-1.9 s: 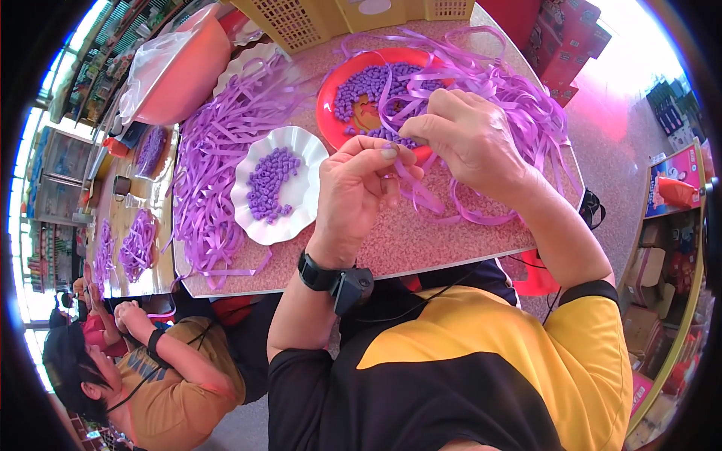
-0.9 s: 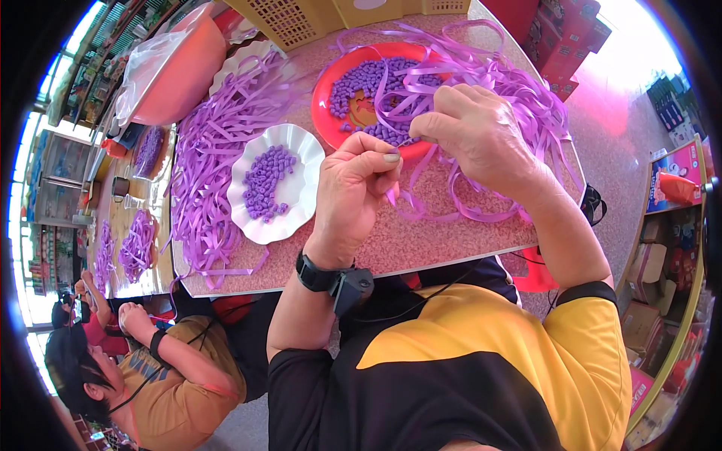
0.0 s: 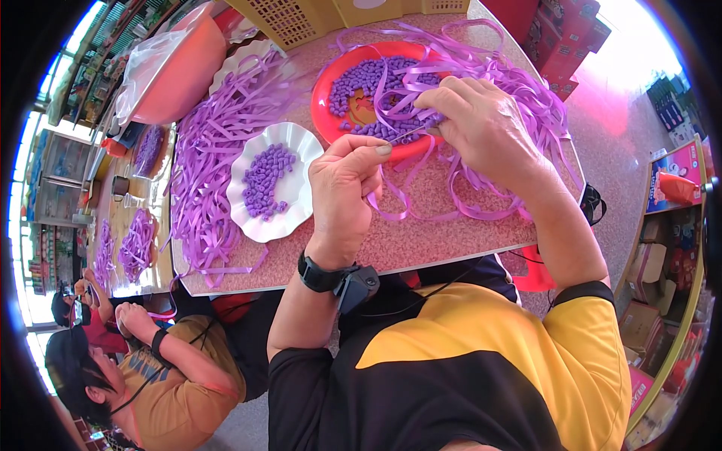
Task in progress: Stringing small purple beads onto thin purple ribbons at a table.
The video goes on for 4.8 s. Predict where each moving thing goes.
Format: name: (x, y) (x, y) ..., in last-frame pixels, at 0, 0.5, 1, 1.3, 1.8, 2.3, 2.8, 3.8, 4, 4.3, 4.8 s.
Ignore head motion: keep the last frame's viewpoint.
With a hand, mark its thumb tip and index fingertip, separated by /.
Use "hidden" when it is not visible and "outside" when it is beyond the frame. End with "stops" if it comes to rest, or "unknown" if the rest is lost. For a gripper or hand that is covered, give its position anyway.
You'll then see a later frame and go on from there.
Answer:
thin metal needle: (411, 133) (411, 134) (409, 141) (406, 143) (402, 137) (404, 145) (414, 142) (425, 130) (458, 75) (444, 112) (410, 137)
thin purple ribbon: (393, 205) (393, 206) (391, 206) (392, 206) (394, 203) (412, 204) (410, 205) (404, 194) (401, 183) (391, 175) (390, 182)
left hand: (381, 148)/(383, 146) (381, 148)/(381, 148) (384, 151)/(384, 149) (389, 150)/(390, 148) (378, 144)/(383, 140) (411, 153)/(400, 135) (405, 149)/(402, 146) (395, 142)/(398, 144) (394, 142)/(397, 144) (381, 132)/(391, 132) (388, 137)/(398, 140)
right hand: (440, 122)/(427, 106) (438, 127)/(432, 111) (435, 133)/(428, 120) (425, 135)/(411, 122) (430, 127)/(412, 120) (427, 143)/(411, 139) (438, 134)/(428, 131) (447, 122)/(432, 117) (479, 75)/(469, 67) (465, 105)/(456, 101) (420, 138)/(411, 139)

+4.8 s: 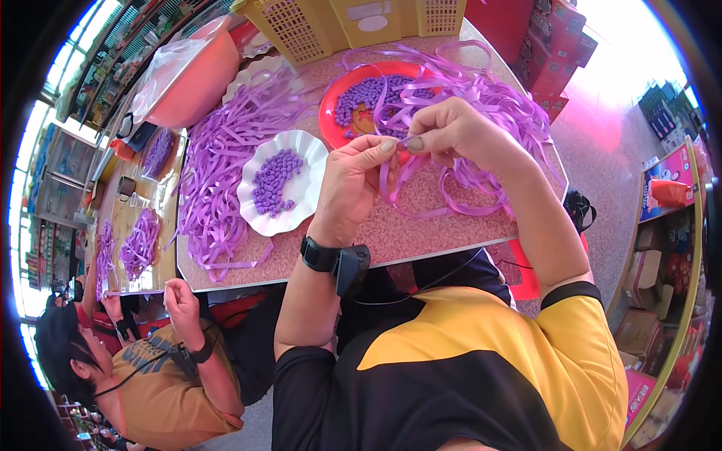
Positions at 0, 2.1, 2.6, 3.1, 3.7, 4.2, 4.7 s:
thin metal needle: (406, 141) (418, 105) (408, 102) (400, 112) (393, 130) (396, 140) (392, 137)
small purple bead: hidden hidden hidden (362, 117) (389, 128) (389, 136) (391, 137)
left hand: (387, 141)/(396, 144) (157, 121)/(156, 114) (339, 138)/(341, 129) (355, 115)/(359, 114) (372, 129)/(382, 124) (374, 131)/(381, 132) (380, 136)/(381, 130)
right hand: (414, 141)/(407, 143) (422, 96)/(415, 97) (432, 103)/(428, 99) (424, 113)/(417, 107) (413, 132)/(403, 125) (412, 142)/(401, 136) (405, 139)/(399, 136)

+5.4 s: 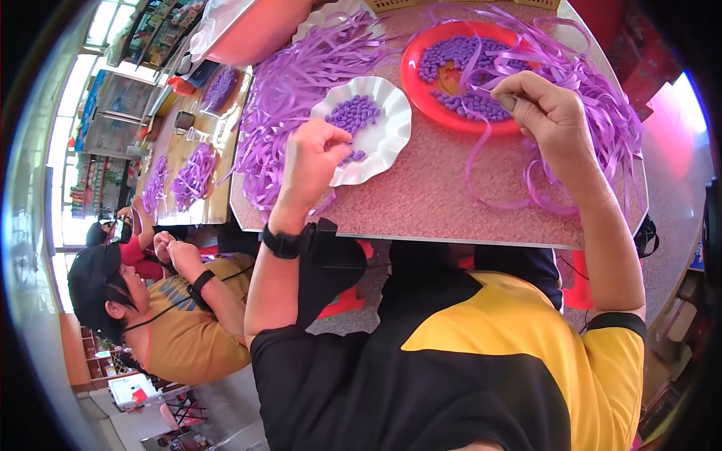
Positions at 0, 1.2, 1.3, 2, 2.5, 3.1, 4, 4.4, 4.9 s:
thin metal needle: (487, 94) (482, 87) (482, 87) (505, 38) (500, 68) (458, 124) (479, 96) stops
thin purple ribbon: (469, 171) (469, 171) (469, 171) (508, 199) (492, 144) (406, 84) (493, 142) (494, 146) (487, 143)
left hand: (348, 147)/(347, 138) (448, 79)/(460, 75) (449, 80)/(461, 77) (513, 177)/(510, 169) (461, 139)/(469, 130) (397, 91)/(410, 81) (458, 98)/(463, 95) (457, 101)/(461, 98) (448, 108)/(449, 105)
right hand: (510, 100)/(498, 93) (505, 102)/(488, 84) (504, 102)/(488, 84) (527, 61)/(515, 45) (517, 77)/(500, 61) (476, 130)/(468, 132) (508, 101)/(495, 89) (508, 102)/(495, 92) (518, 100)/(510, 86)

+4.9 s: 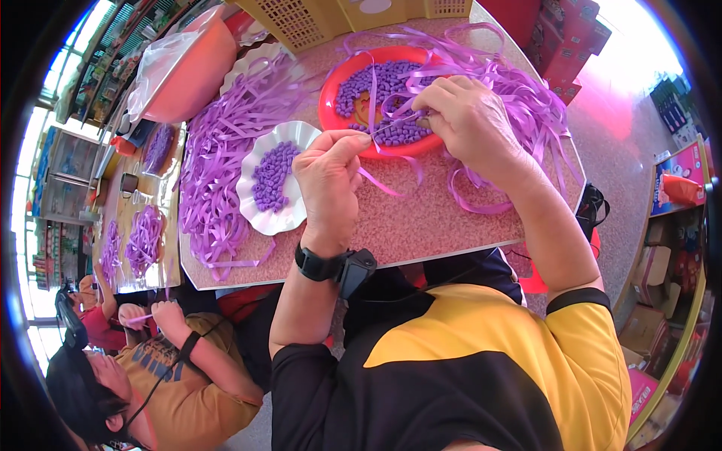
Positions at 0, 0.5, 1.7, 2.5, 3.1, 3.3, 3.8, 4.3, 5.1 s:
thin metal needle: (395, 123) (402, 126) (438, 78) (442, 78) (382, 133) (375, 136) (375, 138) (387, 118) (392, 105)
thin purple ribbon: (406, 165) (414, 167) (366, 124) (301, 82) (330, 162) (351, 164) (355, 145) (175, 124) hidden
left hand: (363, 140)/(363, 136) (383, 138)/(385, 134) (348, 133)/(343, 133) (185, 76)/(191, 83) (278, 130)/(279, 110) (348, 151)/(363, 115) (353, 151)/(355, 151) (148, 90)/(147, 85) (347, 136)/(349, 127)
right hand: (430, 116)/(420, 104) (425, 124)/(409, 112) (464, 79)/(451, 69) (465, 87)/(456, 81) (407, 138)/(395, 133) (407, 138)/(394, 133) (413, 136)/(399, 130) (420, 120)/(414, 116) (431, 110)/(421, 106)

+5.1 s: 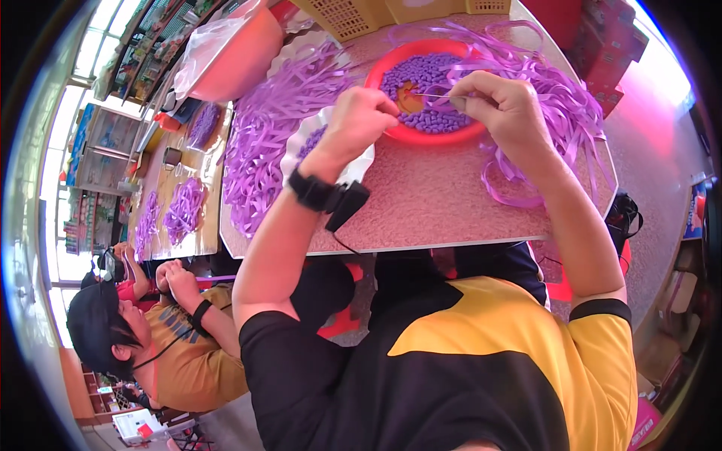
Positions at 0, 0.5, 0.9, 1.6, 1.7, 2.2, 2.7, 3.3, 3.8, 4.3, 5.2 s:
thin metal needle: (433, 96) (429, 96) (431, 102) (437, 119) (437, 119) (437, 120) (427, 110) (410, 123) (419, 122) (421, 123) hidden
small purple bead: hidden hidden (414, 100) (424, 116) (424, 116) (435, 120) hidden hidden hidden hidden hidden
small purple bead: hidden hidden hidden hidden hidden hidden hidden (386, 126) (406, 125) (412, 128) hidden
left hand: (391, 123)/(393, 115) (392, 105)/(393, 101) (399, 99)/(410, 94) (413, 114)/(419, 108) (414, 114)/(419, 109) (423, 127)/(421, 112) (333, 177)/(333, 168) (386, 129)/(381, 122) (406, 128)/(400, 125) (411, 133)/(404, 129) (407, 118)/(405, 110)
right hand: (470, 103)/(460, 98) (464, 104)/(459, 94) (463, 106)/(457, 96) (465, 120)/(454, 113) (464, 120)/(454, 113) (455, 119)/(441, 113) (447, 110)/(441, 113) (447, 124)/(434, 115) (456, 121)/(441, 110) (457, 123)/(442, 113) (465, 83)/(447, 76)

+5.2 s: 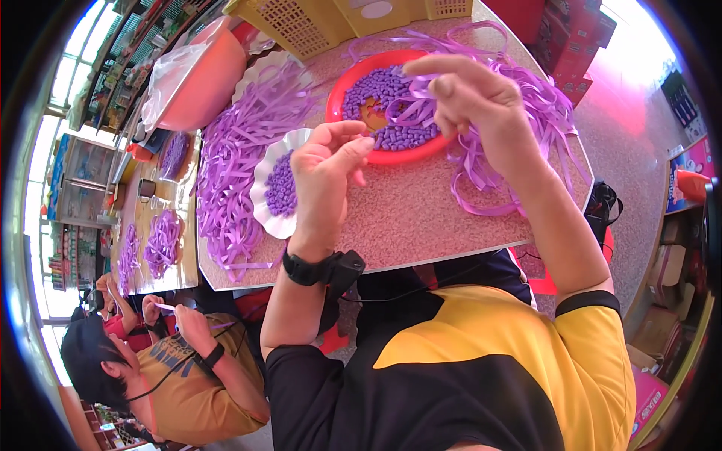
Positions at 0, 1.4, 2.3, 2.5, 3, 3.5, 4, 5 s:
thin metal needle: hidden (403, 112) (432, 96) (410, 109) (406, 117) (408, 121) (404, 119) (417, 135)
thin purple ribbon: hidden (391, 136) (406, 133) (400, 128) (398, 133) (398, 136) (394, 138) (409, 160)
left hand: (369, 137)/(366, 128) (355, 134)/(357, 137) (383, 136)/(394, 133) (379, 128)/(390, 126) (385, 131)/(388, 127) (383, 134)/(387, 130) (373, 134)/(374, 135) (407, 143)/(405, 135)
right hand: (425, 95)/(406, 89) (417, 110)/(408, 103) (437, 101)/(435, 98) (427, 101)/(426, 99) (436, 112)/(427, 104) (437, 114)/(427, 107) (438, 110)/(434, 98) (425, 133)/(425, 125)

